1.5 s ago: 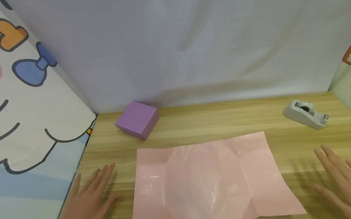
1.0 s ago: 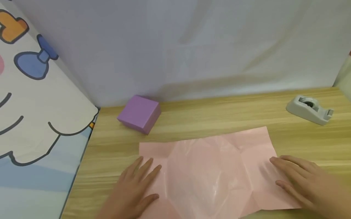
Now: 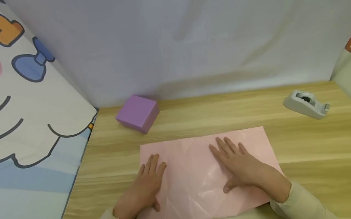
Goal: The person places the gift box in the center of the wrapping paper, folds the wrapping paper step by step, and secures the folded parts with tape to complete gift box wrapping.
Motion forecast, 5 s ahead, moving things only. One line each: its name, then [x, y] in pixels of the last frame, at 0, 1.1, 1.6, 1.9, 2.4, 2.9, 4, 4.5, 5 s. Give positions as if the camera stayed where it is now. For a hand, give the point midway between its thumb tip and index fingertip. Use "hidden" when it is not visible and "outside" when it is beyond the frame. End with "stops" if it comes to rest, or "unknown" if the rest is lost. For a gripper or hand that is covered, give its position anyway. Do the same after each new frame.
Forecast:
purple gift box: [138, 113] [138, 113] [138, 113] [138, 113] [138, 113] [138, 113] [135, 112] [143, 110] [176, 119]
left hand: [161, 182] [187, 181] [172, 177] [168, 176] stops
right hand: [211, 164] [224, 177] [240, 178] [245, 174] [205, 139] [172, 120] [143, 116] [151, 115] [185, 124]

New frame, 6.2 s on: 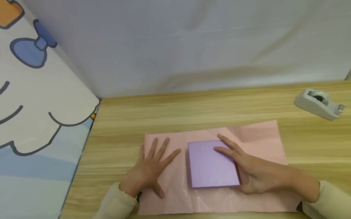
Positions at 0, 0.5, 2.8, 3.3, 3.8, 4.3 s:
purple gift box: [213, 164] [194, 152] stops
pink wrapping paper: [214, 170] [214, 170] [213, 170] [207, 170] [202, 170] [196, 170]
left hand: [170, 170] [183, 159] [199, 159] stops
right hand: [222, 163] [233, 161] [276, 150] unknown

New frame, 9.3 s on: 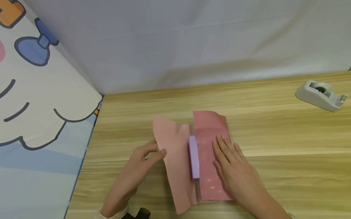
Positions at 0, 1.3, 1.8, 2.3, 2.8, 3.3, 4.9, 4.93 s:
pink wrapping paper: [202, 160] [212, 158] stops
left hand: [163, 153] [195, 139] [196, 139] [205, 144] [193, 136] [188, 120] [196, 136] [197, 137]
right hand: [209, 149] [224, 147] [221, 146] stops

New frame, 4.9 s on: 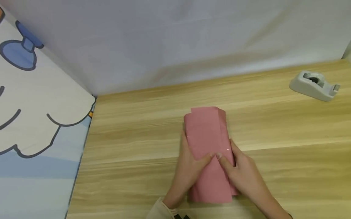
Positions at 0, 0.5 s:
right hand: [218, 141] [213, 122]

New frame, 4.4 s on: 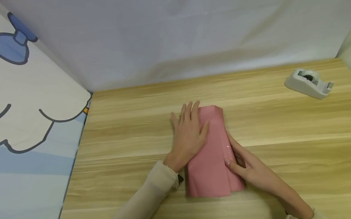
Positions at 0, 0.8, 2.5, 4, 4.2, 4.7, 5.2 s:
left hand: [199, 112] [208, 117] [211, 136] [217, 138] [207, 133] [209, 133] [212, 134]
right hand: [218, 142] [218, 144] [222, 132] [233, 141] [223, 140] [218, 144] [226, 128]

